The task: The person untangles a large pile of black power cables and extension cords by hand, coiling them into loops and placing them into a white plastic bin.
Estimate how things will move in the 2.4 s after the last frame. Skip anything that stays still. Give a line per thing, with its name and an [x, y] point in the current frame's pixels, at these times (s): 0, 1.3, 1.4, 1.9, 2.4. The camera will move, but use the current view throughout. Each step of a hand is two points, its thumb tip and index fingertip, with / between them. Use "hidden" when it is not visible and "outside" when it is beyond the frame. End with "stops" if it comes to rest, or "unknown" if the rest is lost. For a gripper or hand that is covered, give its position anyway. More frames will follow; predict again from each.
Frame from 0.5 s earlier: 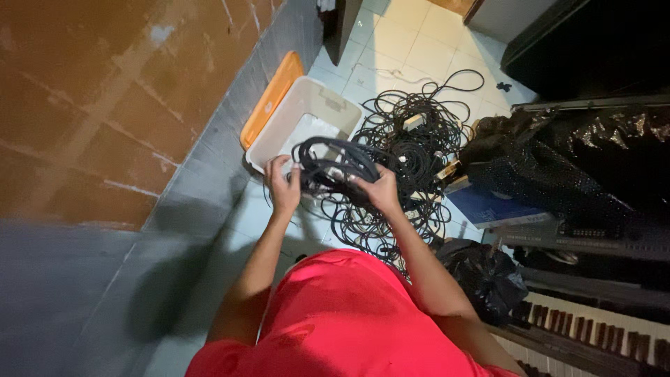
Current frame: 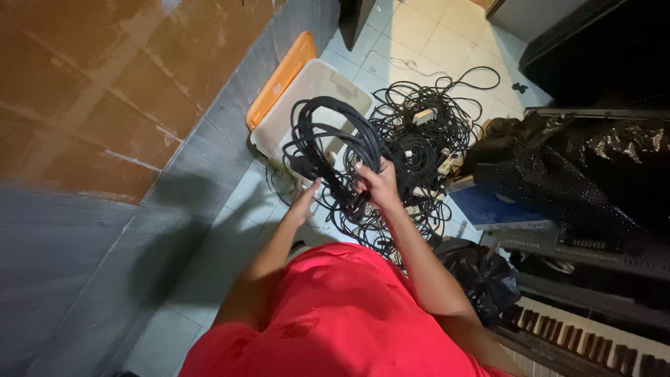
coiled black extension cord: [335, 150] [322, 175] [322, 174] [317, 181] [302, 182]
left hand: [319, 180]/[312, 181] [283, 168]/[300, 184] [282, 169]/[299, 183] [287, 175]/[303, 191] [256, 178]/[276, 192]
right hand: [357, 164]/[362, 167] [346, 184]/[346, 183] [346, 181]/[342, 181] [333, 185]/[318, 195] [331, 183]/[325, 189]

